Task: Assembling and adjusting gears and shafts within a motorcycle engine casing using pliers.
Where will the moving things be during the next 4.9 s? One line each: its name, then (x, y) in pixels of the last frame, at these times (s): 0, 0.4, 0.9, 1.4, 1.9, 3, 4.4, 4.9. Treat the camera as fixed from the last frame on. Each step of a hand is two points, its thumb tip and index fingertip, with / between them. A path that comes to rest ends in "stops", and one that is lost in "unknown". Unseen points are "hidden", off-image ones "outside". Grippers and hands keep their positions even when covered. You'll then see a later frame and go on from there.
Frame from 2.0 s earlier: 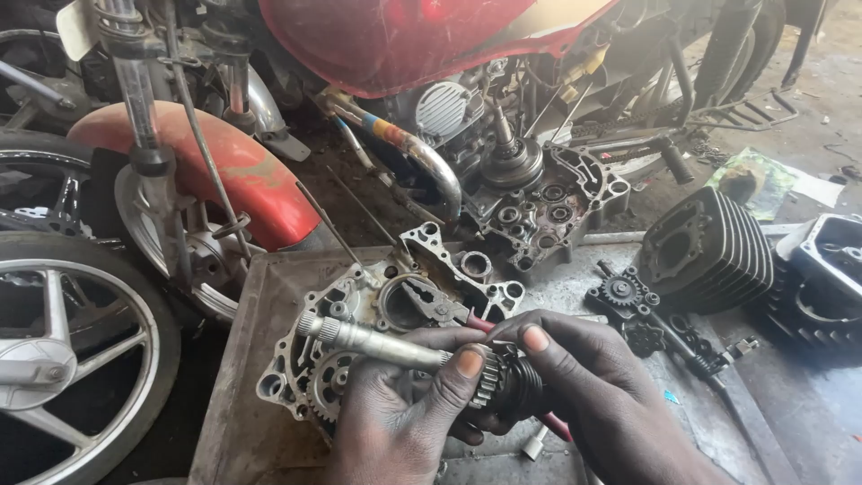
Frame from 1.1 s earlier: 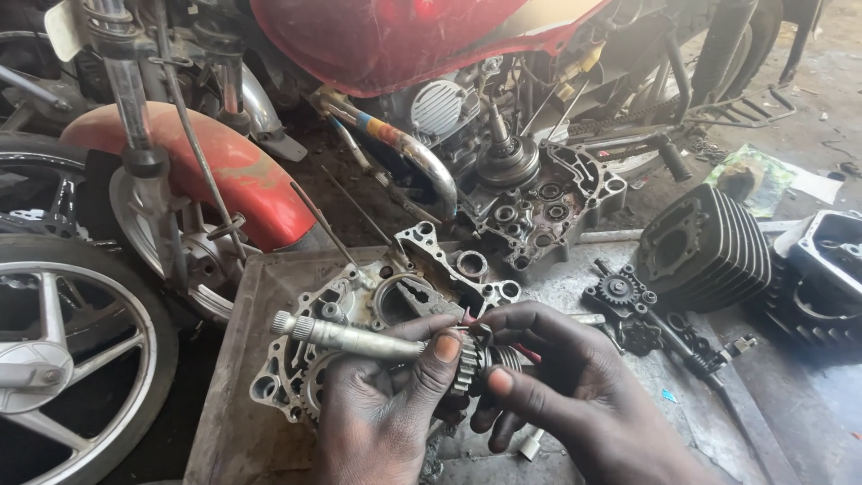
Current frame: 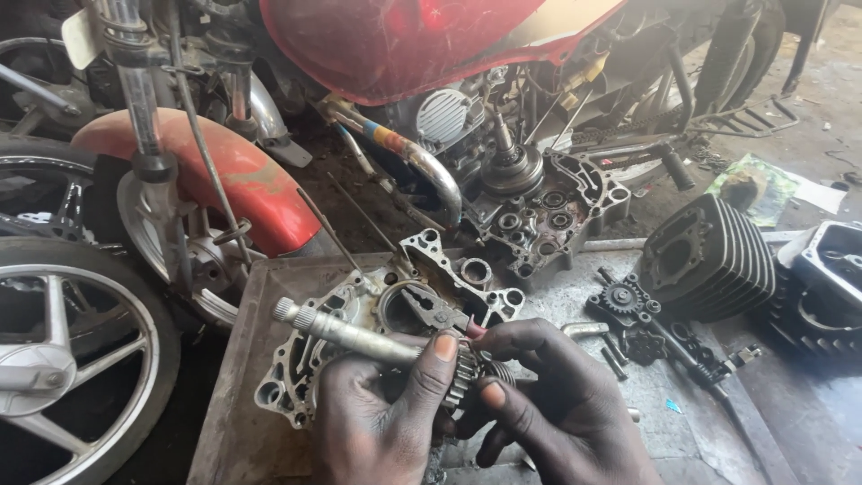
splined steel shaft with gear and spring: (408, 357) (412, 352) (414, 356) (414, 362) (411, 380) (412, 387) (424, 371) (414, 370)
left hand: (450, 337)/(461, 347) (456, 334)/(466, 348) (461, 337)/(473, 370) (462, 353)/(468, 361) (465, 383)/(476, 343) (485, 427)/(479, 355) (464, 404)/(465, 345) (464, 406)/(458, 335)
right hand: (485, 391)/(475, 350) (484, 421)/(489, 348) (485, 420)/(501, 368) (481, 428)/(496, 362) (487, 430)/(501, 379) (501, 430)/(504, 370) (481, 420)/(483, 339) (493, 410)/(482, 349)

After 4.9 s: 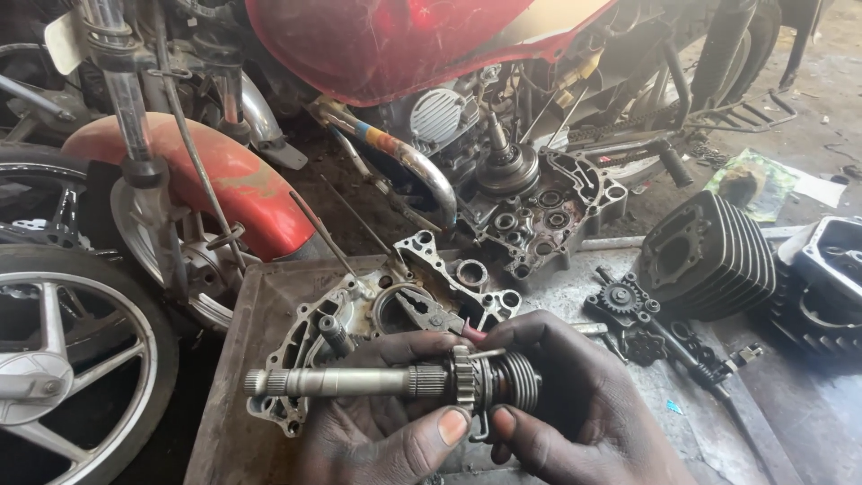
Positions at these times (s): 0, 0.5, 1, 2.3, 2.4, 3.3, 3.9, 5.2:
splined steel shaft with gear and spring: (407, 381) (410, 398) (403, 402) (400, 388) (398, 387) (394, 381) (386, 379) (397, 390)
left hand: (458, 419)/(452, 343) (472, 438)/(461, 361) (470, 448)/(461, 373) (457, 429)/(444, 351) (456, 425)/(440, 349) (442, 378)/(439, 338) (436, 362)/(445, 357) (445, 383)/(451, 359)
right hand: (488, 422)/(477, 358) (492, 425)/(501, 376) (494, 438)/(501, 383) (502, 439)/(493, 366) (510, 433)/(498, 360) (512, 387)/(469, 351) (510, 401)/(482, 335) (481, 436)/(459, 348)

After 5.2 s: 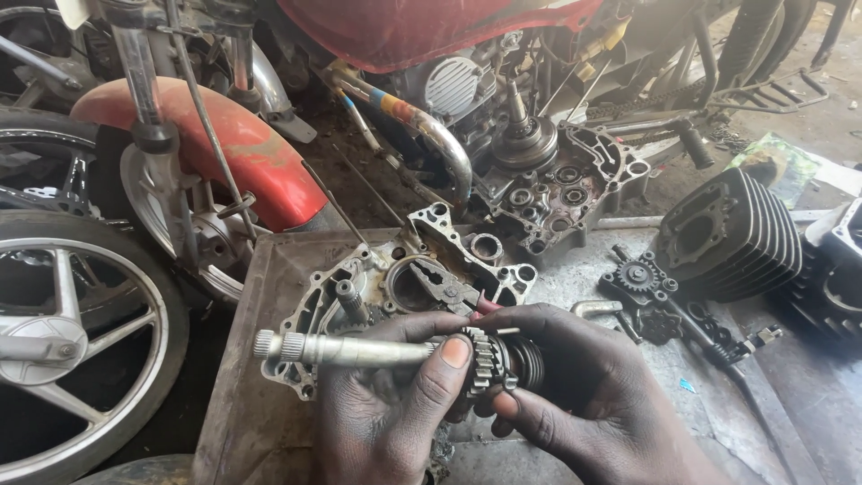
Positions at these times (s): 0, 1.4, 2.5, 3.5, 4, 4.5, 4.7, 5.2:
splined steel shaft with gear and spring: (411, 354) (424, 358) (620, 246) (574, 194) (538, 188) stops
left hand: (461, 348)/(466, 325) (472, 348)/(471, 336) (380, 329)/(363, 269) (325, 292)/(345, 277) (328, 296)/(352, 283) (314, 290)/(354, 277) (312, 287)/(350, 282) (345, 297)/(381, 301)
right hand: (496, 402)/(474, 316) (496, 378)/(468, 337) (622, 230)/(617, 245) (556, 189)/(591, 179) (555, 208)/(582, 172) (556, 220)/(537, 191) (461, 283)/(449, 268) (453, 336)/(478, 309)

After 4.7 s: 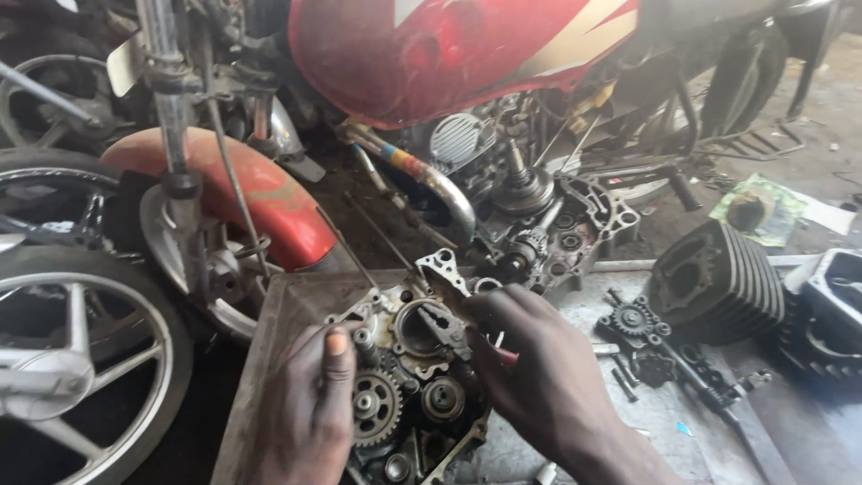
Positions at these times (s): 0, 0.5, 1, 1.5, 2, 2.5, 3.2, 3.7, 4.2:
red-handled pliers: (458, 337) (462, 339) (469, 342) (465, 348) (472, 371) (468, 380) (471, 383) stops
left hand: (335, 338)/(365, 328) (365, 347)/(395, 347) (364, 344)/(392, 366) (332, 341)/(385, 334) (356, 350)/(354, 398) (363, 351)/(393, 358) (411, 442)/(355, 361) (402, 432)/(372, 363) (369, 402)/(363, 364)
right hand: (469, 333)/(457, 318) (461, 380)/(484, 354) (532, 441)/(520, 379) (497, 377)/(485, 369) (558, 406)/(489, 378) (553, 421)/(480, 399) (505, 420)/(491, 396) (504, 413)/(488, 398) (510, 407)/(494, 404)

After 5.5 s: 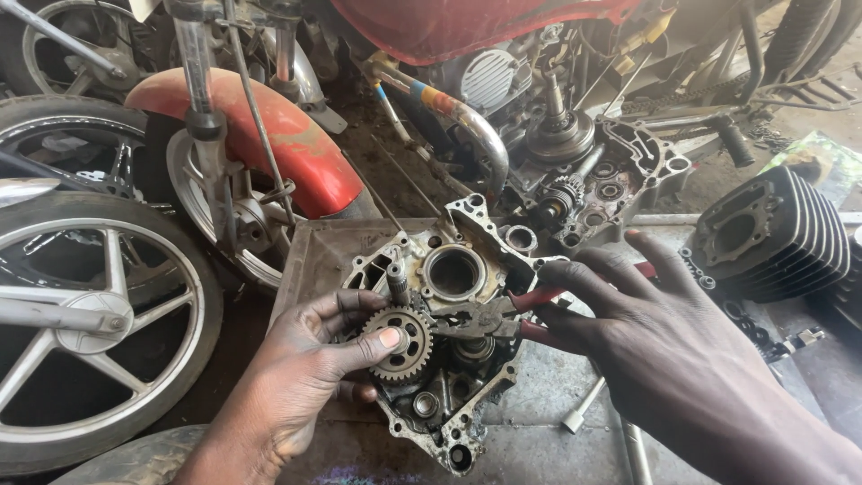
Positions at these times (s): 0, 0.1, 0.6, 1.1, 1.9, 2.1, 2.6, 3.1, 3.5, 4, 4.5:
red-handled pliers: (498, 318) (498, 319) (495, 318) (485, 319) (488, 318) (488, 316) (501, 306) (472, 327) (458, 339) (455, 340) (470, 322)
left hand: (396, 337)/(384, 306) (398, 337)/(386, 305) (397, 335)/(385, 304) (399, 333)/(391, 306) (394, 332)/(391, 305) (395, 335)/(389, 305) (381, 327)/(386, 304) (355, 306)/(383, 301) (370, 321)/(385, 296) (365, 317)/(385, 293) (383, 341)/(393, 292)
right hand: (598, 347)/(517, 320) (616, 343)/(523, 319) (597, 342)/(512, 321) (605, 353)/(499, 321) (603, 346)/(503, 314) (604, 357)/(507, 319) (591, 337)/(524, 308) (511, 350)/(492, 336) (493, 357)/(480, 347) (488, 362)/(479, 335) (500, 343)/(556, 368)

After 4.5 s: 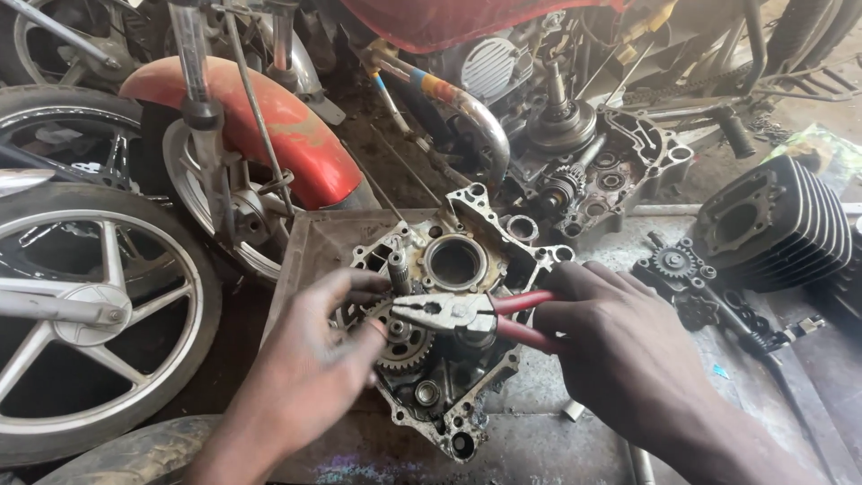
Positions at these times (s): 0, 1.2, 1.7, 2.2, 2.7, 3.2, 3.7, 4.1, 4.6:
red-handled pliers: (474, 313) (504, 289) (505, 290) (486, 311) (464, 314) (467, 323) (472, 312) (461, 323) (465, 299)
left hand: (388, 330)/(397, 282) (441, 366)/(392, 312) (441, 362)/(388, 316) (440, 377)/(397, 291) (427, 376)/(399, 301) (427, 375)/(400, 307) (427, 375)/(398, 311) (422, 379)/(400, 304) (428, 372)/(407, 300)
right hand: (504, 332)/(560, 357) (536, 308)/(527, 297) (536, 310)/(528, 297) (514, 324)/(570, 339) (494, 329)/(512, 339) (497, 332)/(558, 353) (502, 327)/(524, 346) (490, 335)/(556, 362) (498, 320)/(505, 326)

